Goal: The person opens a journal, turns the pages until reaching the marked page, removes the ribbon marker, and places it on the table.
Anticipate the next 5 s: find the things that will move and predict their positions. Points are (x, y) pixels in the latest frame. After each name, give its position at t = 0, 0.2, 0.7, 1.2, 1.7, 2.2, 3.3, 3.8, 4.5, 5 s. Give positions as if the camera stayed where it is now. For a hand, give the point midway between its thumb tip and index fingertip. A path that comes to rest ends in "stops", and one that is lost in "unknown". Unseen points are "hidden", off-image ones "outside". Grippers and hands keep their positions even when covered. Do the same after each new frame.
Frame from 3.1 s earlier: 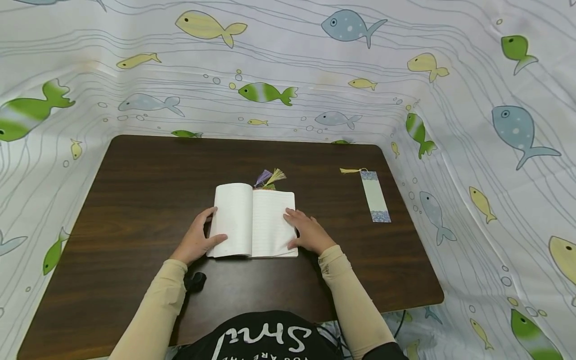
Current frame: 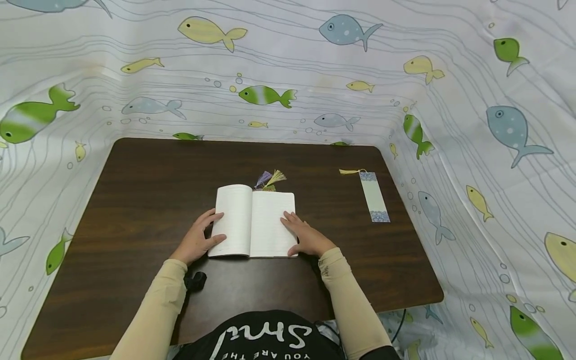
left hand: (218, 227) (218, 227) (218, 227) (218, 228) (218, 228) (218, 228) (217, 227) (204, 216) (215, 224) (219, 228)

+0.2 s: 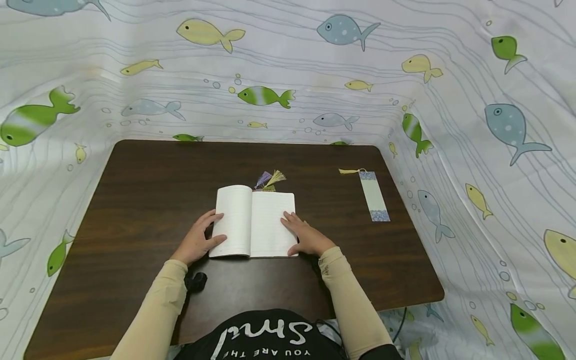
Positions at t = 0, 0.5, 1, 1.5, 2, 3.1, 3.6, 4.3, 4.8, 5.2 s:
left hand: (218, 228) (218, 228) (218, 228) (218, 228) (218, 228) (217, 227) (204, 216) (215, 224) (219, 228) (220, 228)

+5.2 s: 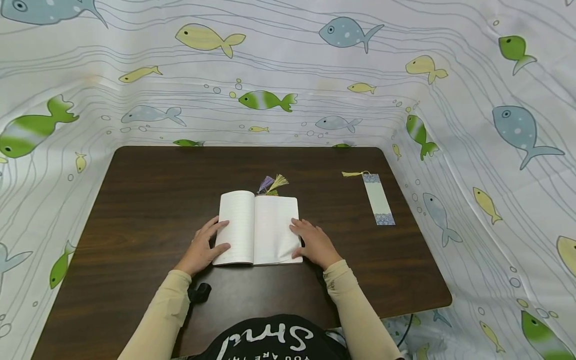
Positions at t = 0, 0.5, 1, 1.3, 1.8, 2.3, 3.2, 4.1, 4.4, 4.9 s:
right hand: (286, 242) (282, 236) (286, 221) (289, 216) (289, 215) (288, 215) (286, 214) (267, 217) (248, 234) (239, 250)

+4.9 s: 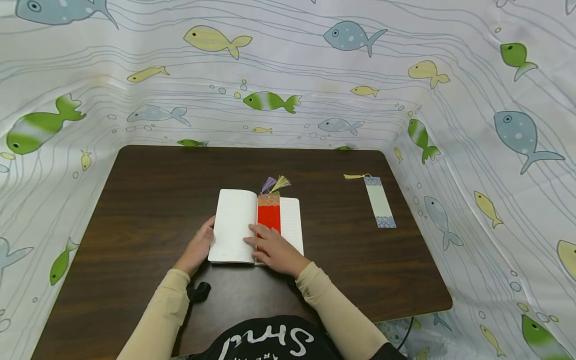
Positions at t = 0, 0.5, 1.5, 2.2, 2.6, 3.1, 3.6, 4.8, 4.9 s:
red bookmark with purple tassel: (269, 224) (268, 228) (268, 228) (273, 227) (297, 221) (321, 215) (337, 212) (350, 207) (350, 206)
right hand: (242, 250) (261, 233) (260, 235) (274, 226) (297, 220) (323, 216) (340, 213) (355, 213) (355, 213)

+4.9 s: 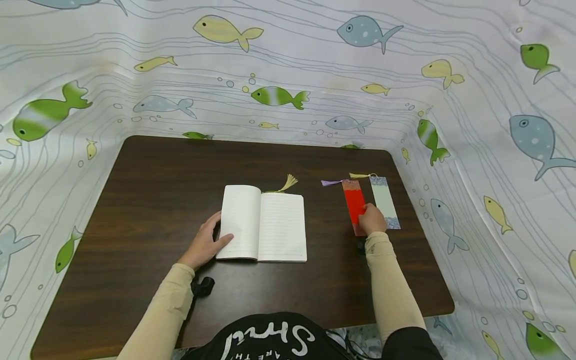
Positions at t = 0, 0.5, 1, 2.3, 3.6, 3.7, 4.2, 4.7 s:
right hand: (360, 213) (314, 218) (290, 241) (281, 213) (256, 250) (263, 248) (290, 239) (288, 236)

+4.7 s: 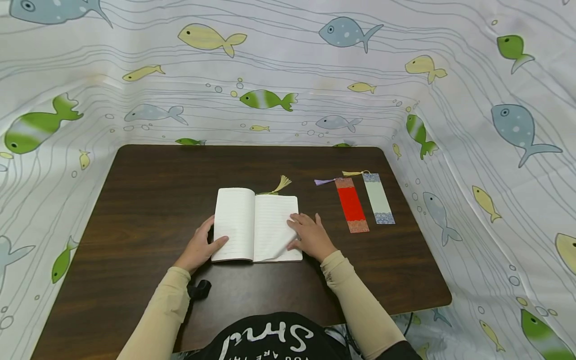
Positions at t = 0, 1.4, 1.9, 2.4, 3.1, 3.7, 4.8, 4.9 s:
right hand: (282, 236) (283, 226) (283, 226) (282, 225) (284, 209) (262, 223) (246, 247) (253, 247)

